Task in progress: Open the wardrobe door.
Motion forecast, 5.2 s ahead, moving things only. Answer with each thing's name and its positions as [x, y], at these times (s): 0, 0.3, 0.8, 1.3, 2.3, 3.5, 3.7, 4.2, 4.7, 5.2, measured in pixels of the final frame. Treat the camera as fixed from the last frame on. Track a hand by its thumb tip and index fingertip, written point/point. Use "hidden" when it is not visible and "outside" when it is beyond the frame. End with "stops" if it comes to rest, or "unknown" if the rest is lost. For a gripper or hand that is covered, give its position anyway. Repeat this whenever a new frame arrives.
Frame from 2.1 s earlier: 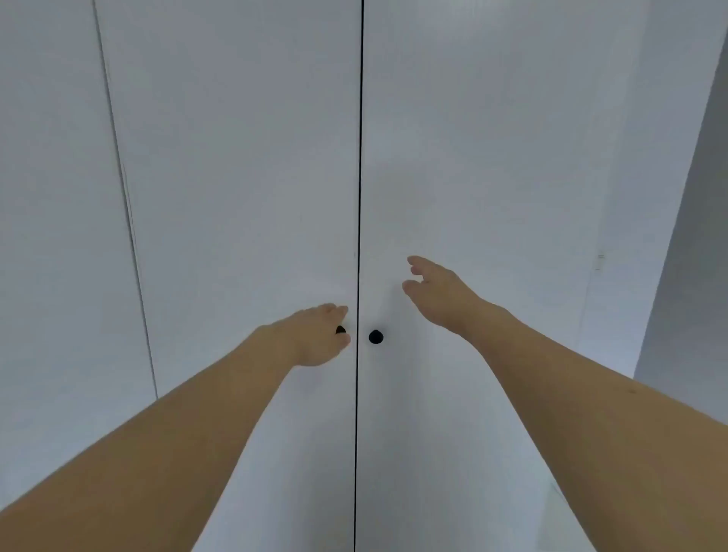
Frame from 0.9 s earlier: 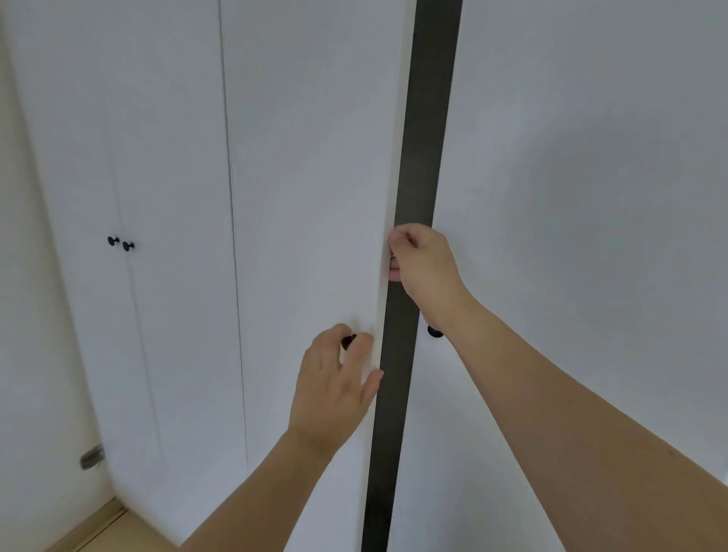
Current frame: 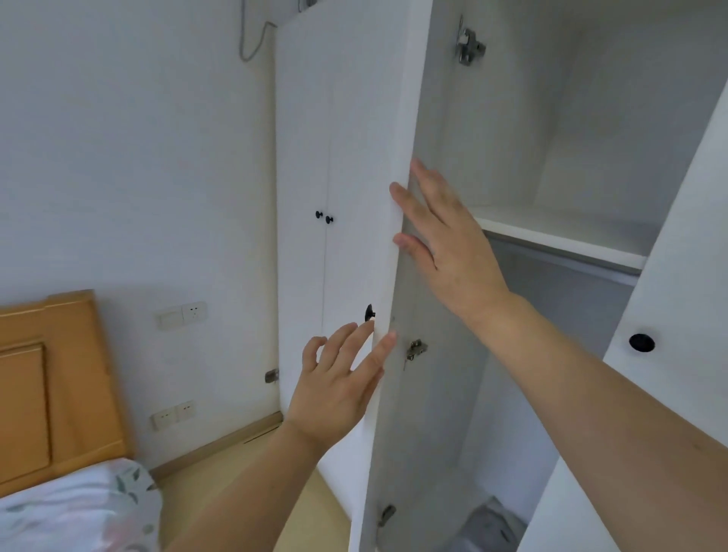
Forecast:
white wardrobe door with black knob: [398, 273] [395, 298] [366, 285] [370, 287] [373, 418] stops
white wardrobe door with black knob: [677, 341] [677, 341] [677, 341] [677, 341] [677, 341] outside outside outside hidden hidden
left hand: [374, 364]/[386, 331] [325, 352]/[336, 307] [270, 319]/[287, 282] [259, 309]/[277, 272] [553, 320]/[542, 291] [628, 449]/[621, 461] [673, 542]/[658, 541] outside unknown
right hand: [402, 230]/[398, 182] [345, 219]/[330, 178] [320, 201]/[273, 171] [305, 200]/[256, 168] [628, 227]/[636, 187] [675, 267]/[724, 238] outside outside unknown

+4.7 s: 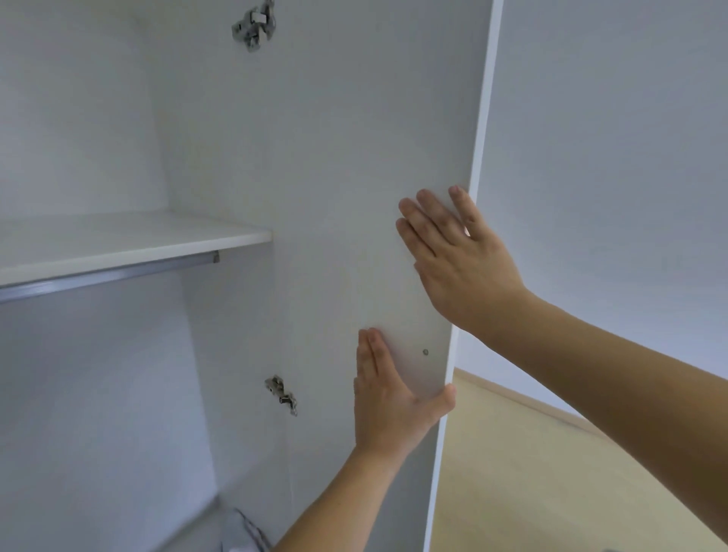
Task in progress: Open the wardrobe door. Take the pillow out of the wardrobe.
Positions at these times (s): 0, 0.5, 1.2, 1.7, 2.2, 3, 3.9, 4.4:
white wardrobe door with black knob: [370, 273] [376, 278] outside stops
floral pillow: [241, 535] [241, 535] [241, 535] [241, 535] [241, 535] outside outside outside
left hand: [451, 382]/[365, 327] [471, 360]/[388, 318] [156, 477]/[114, 448] outside outside outside outside outside
right hand: [417, 259]/[402, 209] [441, 248]/[429, 206] [192, 401]/[192, 361] [159, 550]/[151, 513] outside outside outside outside

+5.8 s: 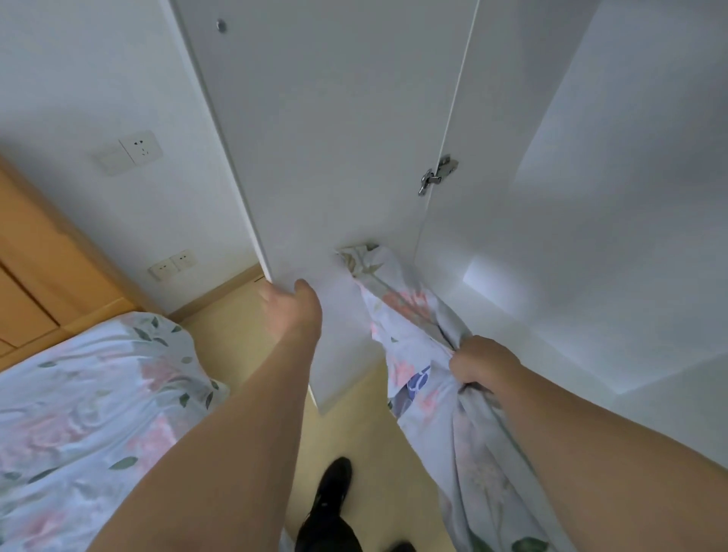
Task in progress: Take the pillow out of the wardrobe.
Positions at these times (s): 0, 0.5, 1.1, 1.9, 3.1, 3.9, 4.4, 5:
white wardrobe door with black knob: [330, 148] [405, 164] [559, 167] [650, 58] [633, 126] stops
floral pillow: [449, 404] [483, 435] [567, 479] [623, 443] [619, 450] outside outside outside
left hand: [299, 284]/[279, 285] [380, 334]/[360, 339] [543, 337]/[544, 276] [633, 297]/[660, 236] [631, 311]/[681, 278] outside outside outside
right hand: [462, 364]/[465, 359] [502, 397]/[505, 387] [607, 435]/[607, 425] [681, 413]/[678, 411] [675, 443]/[667, 437] outside outside outside

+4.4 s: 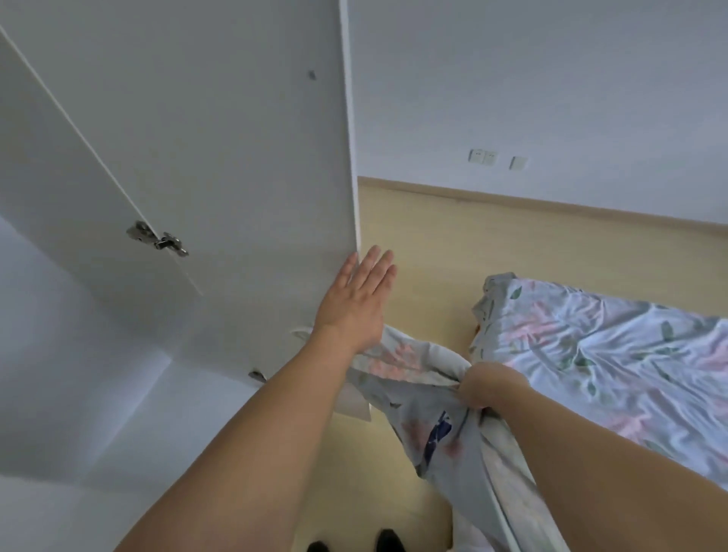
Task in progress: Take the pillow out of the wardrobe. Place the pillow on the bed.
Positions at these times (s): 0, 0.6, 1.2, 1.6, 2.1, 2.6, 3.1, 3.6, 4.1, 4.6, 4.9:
white wardrobe door with black knob: [227, 159] [224, 167] [136, 234] outside outside outside outside outside hidden hidden hidden
floral pillow: [461, 432] [465, 415] [384, 430] [318, 450] [281, 459] [222, 452] [196, 451] outside outside hidden hidden
left hand: [375, 300]/[391, 259] [369, 298]/[358, 291] [281, 374]/[282, 362] [159, 392]/[137, 378] [53, 440]/[54, 385] [11, 431]/[31, 377] [76, 501]/[41, 476] outside unknown
right hand: [468, 388]/[473, 389] [475, 384]/[480, 385] [388, 403]/[393, 393] [328, 426]/[337, 413] [273, 432]/[278, 423] [214, 424]/[218, 419] [173, 445]/[177, 442] outside unknown

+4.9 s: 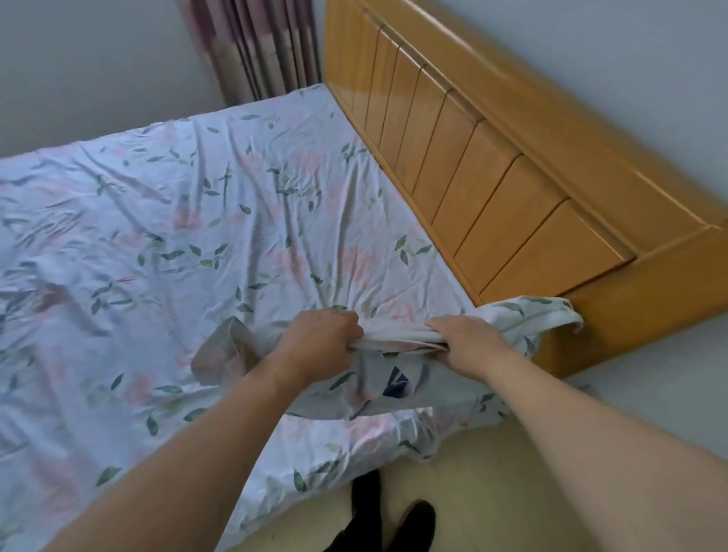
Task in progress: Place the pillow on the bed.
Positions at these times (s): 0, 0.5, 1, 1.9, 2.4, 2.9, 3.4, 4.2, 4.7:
floral pillow: [387, 366] [360, 310] [330, 243] [374, 289] [419, 309] [391, 296] [393, 284] [407, 302] [414, 302]
left hand: [343, 344]/[345, 347] [313, 274]/[317, 279] [271, 283]/[280, 273] [421, 290]/[420, 290] [422, 293]/[415, 290] [349, 268]/[327, 277] [355, 253]/[342, 243] [390, 316]/[370, 308] [455, 305]/[436, 282]
right hand: [433, 348]/[427, 337] [416, 270]/[412, 266] [396, 247]/[382, 237] [406, 228]/[383, 219] [445, 268]/[442, 269] [395, 237]/[406, 238] [404, 222]/[410, 223] [429, 301]/[423, 285] [491, 306]/[488, 281]

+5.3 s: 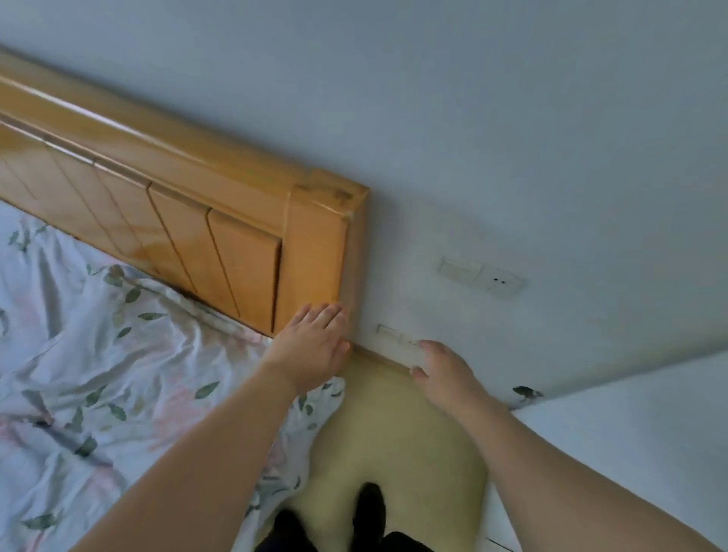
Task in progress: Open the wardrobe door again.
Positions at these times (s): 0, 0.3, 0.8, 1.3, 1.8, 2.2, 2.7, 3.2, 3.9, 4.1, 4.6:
white wardrobe door with black knob: [637, 427] [637, 427] [637, 427] [637, 427] [637, 427] outside outside outside outside outside outside
left hand: [350, 336]/[348, 303] [460, 342]/[470, 310] [648, 476]/[673, 456] outside unknown
right hand: [412, 365]/[421, 339] [503, 397]/[512, 374] outside/[685, 546] outside unknown

